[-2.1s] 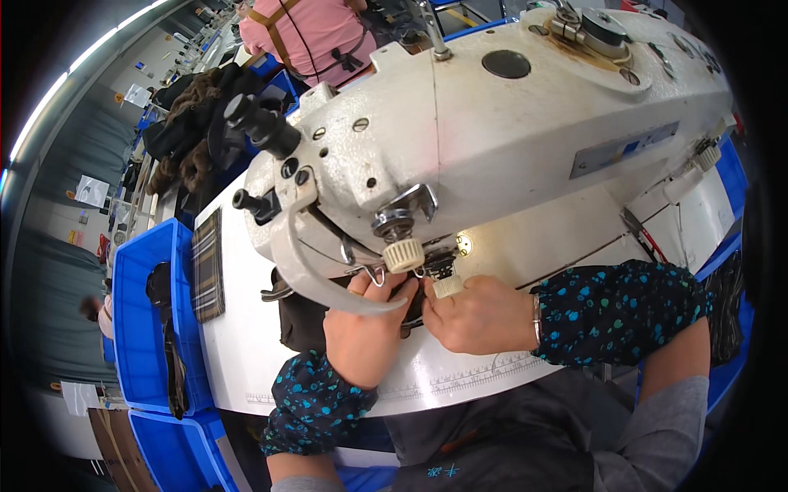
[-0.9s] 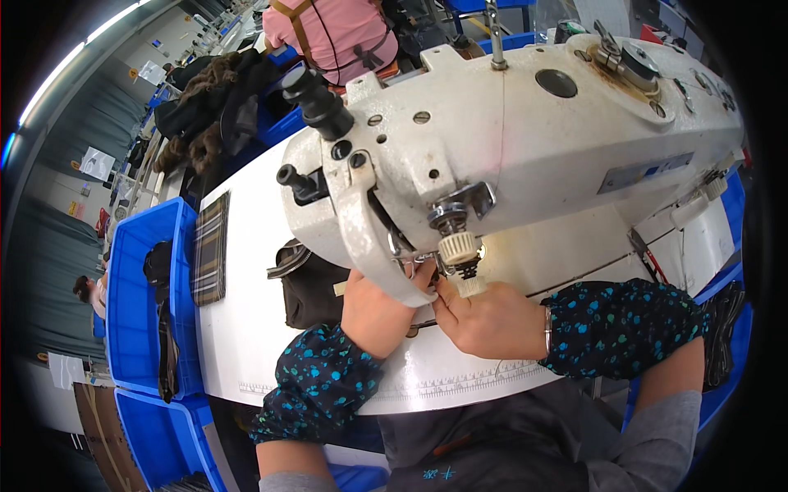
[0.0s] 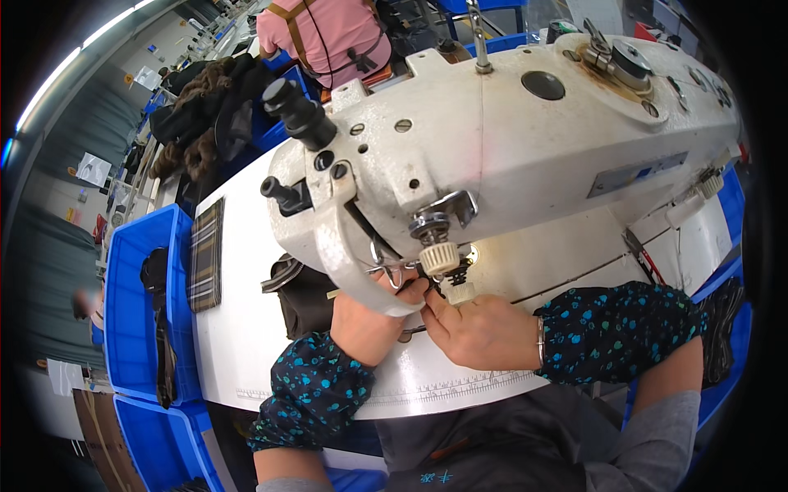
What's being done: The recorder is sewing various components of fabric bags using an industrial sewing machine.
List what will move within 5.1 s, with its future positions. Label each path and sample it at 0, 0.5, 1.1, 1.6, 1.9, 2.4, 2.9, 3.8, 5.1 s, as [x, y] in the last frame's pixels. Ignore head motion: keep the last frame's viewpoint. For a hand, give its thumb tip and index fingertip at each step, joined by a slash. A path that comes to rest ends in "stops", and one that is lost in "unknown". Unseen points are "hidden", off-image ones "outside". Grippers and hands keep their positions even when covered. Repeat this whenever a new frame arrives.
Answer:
dark fabric pouch with beige label: [320, 298] [315, 287] [307, 281] [390, 354] [395, 350] [395, 356] [398, 357] [385, 328] [392, 337]
left hand: [401, 298]/[414, 285] [391, 284]/[405, 271] [380, 279]/[396, 266] [411, 300]/[411, 284] [394, 301]/[406, 279] [425, 319]/[429, 284] [420, 306]/[421, 281] [423, 394]/[425, 362] [423, 427]/[422, 408]
right hand: [450, 329]/[434, 307] [449, 327]/[437, 307] [445, 324]/[436, 305] [441, 339]/[426, 323] [443, 345]/[430, 327] [457, 350]/[447, 324] [457, 338]/[457, 323] [458, 419]/[457, 403] [462, 424]/[456, 413]

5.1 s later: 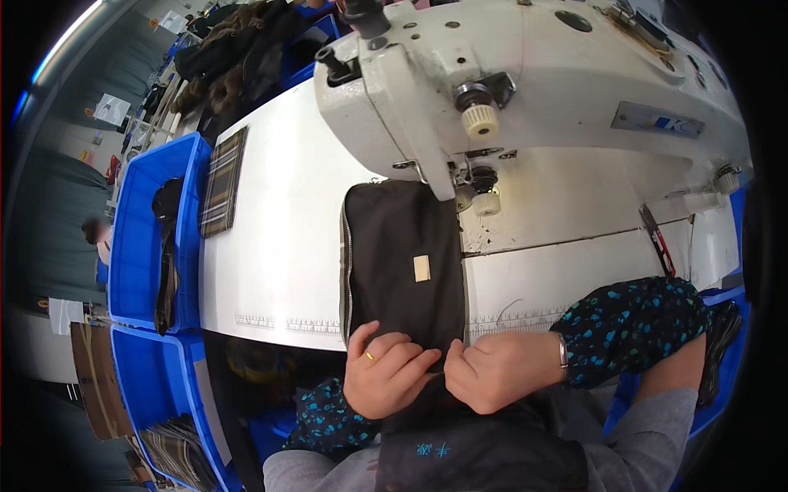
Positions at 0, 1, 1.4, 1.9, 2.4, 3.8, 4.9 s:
dark fabric pouch with beige label: [404, 268] [402, 254] [399, 243] [419, 244] [381, 210] [332, 185] [686, 341]
left hand: [422, 371]/[424, 348] [433, 315]/[445, 278] [435, 291]/[452, 261] [428, 231]/[443, 212] [420, 270]/[442, 246] [386, 230]/[406, 213] [403, 308]/[396, 285]
right hand: [463, 370]/[459, 357] [461, 375]/[464, 363] [462, 347]/[463, 328] [458, 287]/[465, 280] [473, 272]/[460, 255] [460, 235]/[459, 232] [648, 373]/[674, 342]

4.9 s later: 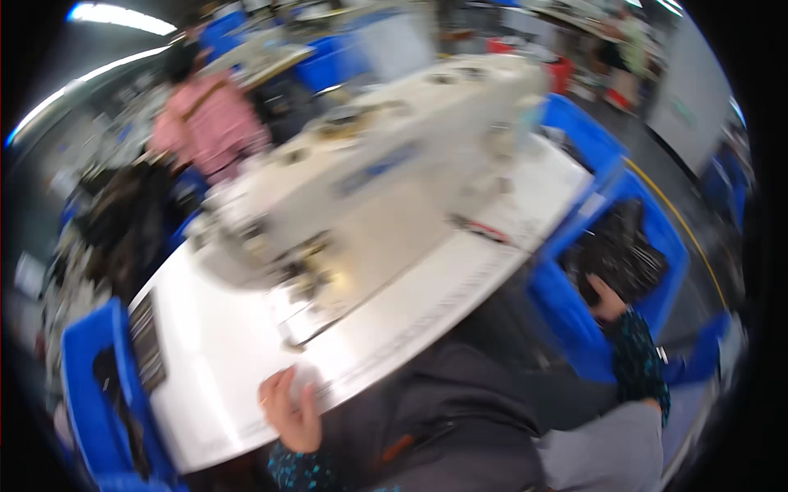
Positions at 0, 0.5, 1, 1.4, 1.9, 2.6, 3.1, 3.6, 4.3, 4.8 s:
plaid fabric panel: [146, 342] [147, 339] [216, 366] [260, 359] [265, 352] [286, 328] [275, 319] [313, 364] [312, 385] [314, 388]
dark zippered bag piece with plaid side: hidden hidden hidden [119, 420] [109, 420] [259, 376] [267, 372] stops
left hand: [308, 386]/[294, 371] [154, 364]/[152, 364] [252, 361]/[259, 367] [139, 412]/[128, 400] [88, 428]/[87, 430] [309, 374]/[285, 347] [295, 334]/[289, 320] [299, 313]/[293, 306] [296, 326]/[289, 318] [297, 322]/[289, 315]
right hand: [582, 313]/[588, 275] [539, 281]/[535, 260] [374, 369]/[354, 362] [345, 383]/[316, 354] [348, 372]/[314, 344] [340, 379]/[331, 359] [353, 379]/[338, 369] [346, 384]/[333, 373] [342, 355]/[329, 345] [340, 357]/[328, 345]

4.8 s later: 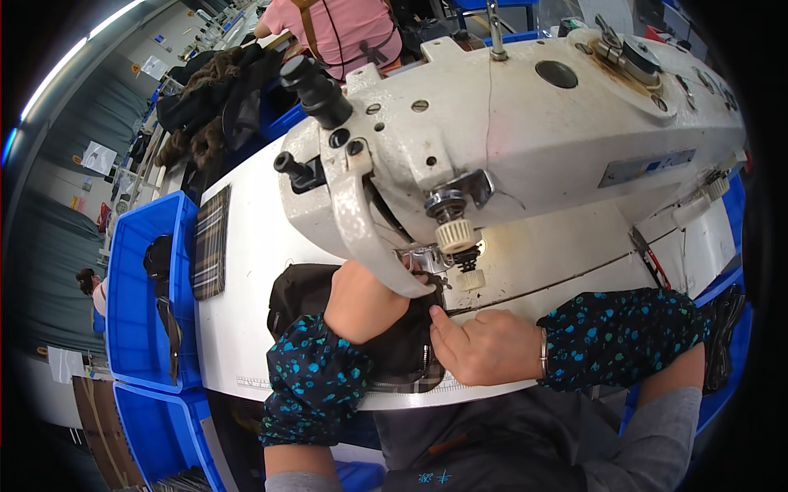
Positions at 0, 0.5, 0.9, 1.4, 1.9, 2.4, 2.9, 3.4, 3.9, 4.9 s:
plaid fabric panel: [412, 379] [412, 379] [413, 359] [414, 346] [419, 335] [316, 348] [315, 345] [309, 323] [318, 321] [309, 314]
dark zippered bag piece with plaid side: [363, 330] [363, 330] [348, 305] [337, 291] [337, 291] [346, 300] [341, 295] [327, 281] [332, 271] [331, 260]
left hand: [415, 281]/[407, 270] [414, 280]/[404, 270] [411, 254]/[409, 240] [408, 244]/[409, 229] [413, 323]/[422, 282] [422, 337]/[435, 307] [423, 323]/[439, 295] [406, 298]/[418, 272] [433, 288]/[424, 268] [417, 316]/[412, 273]
right hand: [454, 346]/[445, 327] [454, 346]/[446, 324] [452, 317]/[446, 301] [458, 307]/[442, 286] [450, 297]/[449, 284] [461, 358]/[447, 332] [461, 346]/[451, 319] [451, 317]/[436, 293] [452, 274]/[440, 260] [458, 263]/[454, 261]

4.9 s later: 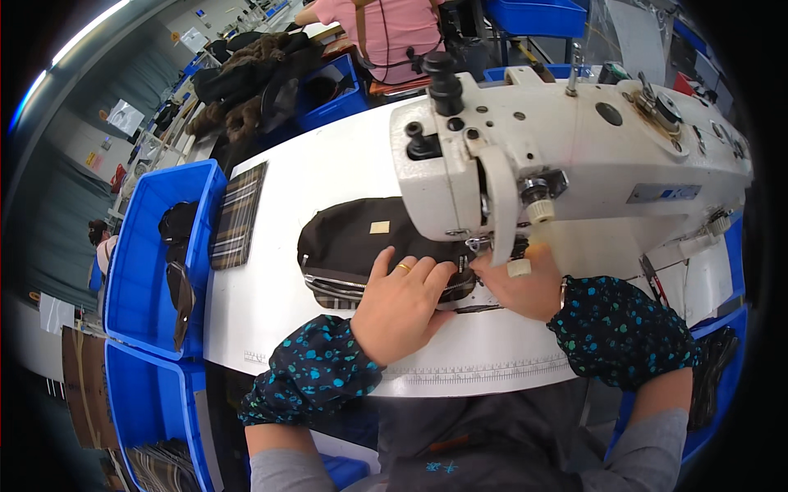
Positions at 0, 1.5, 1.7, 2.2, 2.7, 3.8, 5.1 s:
plaid fabric panel: [339, 295] [352, 291] [349, 303] [340, 305] [340, 305] hidden [432, 374]
dark zippered bag piece with plaid side: [369, 246] [375, 257] [367, 263] [364, 267] [361, 267] [361, 264] [407, 348]
left hand: [446, 309]/[448, 266] [455, 297]/[467, 275] [454, 287]/[464, 262] [449, 282]/[440, 272] [445, 273]/[445, 269] [447, 287]/[463, 266] [460, 291]/[461, 274]
right hand: [485, 267]/[482, 264] [482, 310]/[483, 303] [485, 301]/[484, 295] [483, 300]/[486, 296] [479, 301]/[481, 300] [484, 301]/[480, 292] [483, 297]/[478, 289]

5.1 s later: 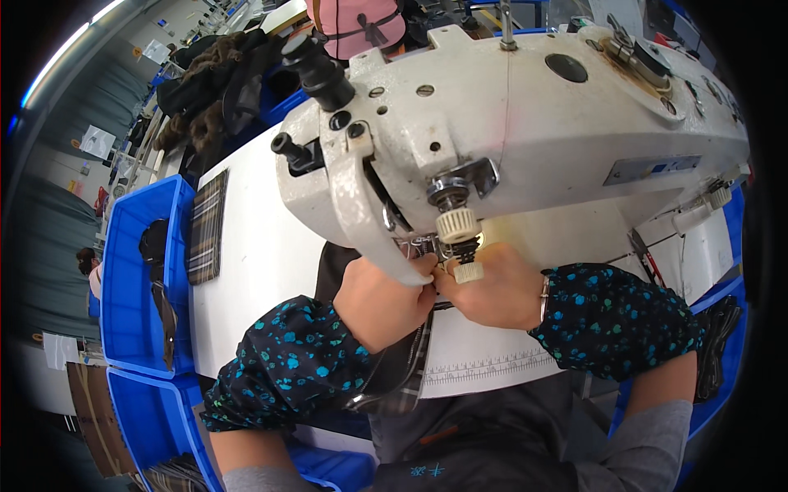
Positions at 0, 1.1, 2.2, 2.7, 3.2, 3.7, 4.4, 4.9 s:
plaid fabric panel: [404, 375] [401, 311] [421, 386] [418, 363] [418, 361] [406, 324] [402, 319] [340, 252]
dark zippered bag piece with plaid side: [376, 351] [357, 345] [368, 302] [361, 294] [356, 291] [347, 269] [372, 287] [365, 278]
left hand: [425, 286]/[425, 268] [352, 265]/[351, 242] [415, 320]/[443, 291] [418, 310]/[434, 286] [421, 320]/[437, 297] [419, 269]/[424, 255] [360, 253]/[370, 241] [411, 314]/[419, 309]
right hand: [454, 289]/[447, 281] [451, 347]/[456, 338] [459, 360]/[455, 341] [459, 347]/[454, 319] [461, 361]/[452, 334] [449, 316]/[458, 305] [448, 300]/[447, 293] [448, 304]/[451, 299]

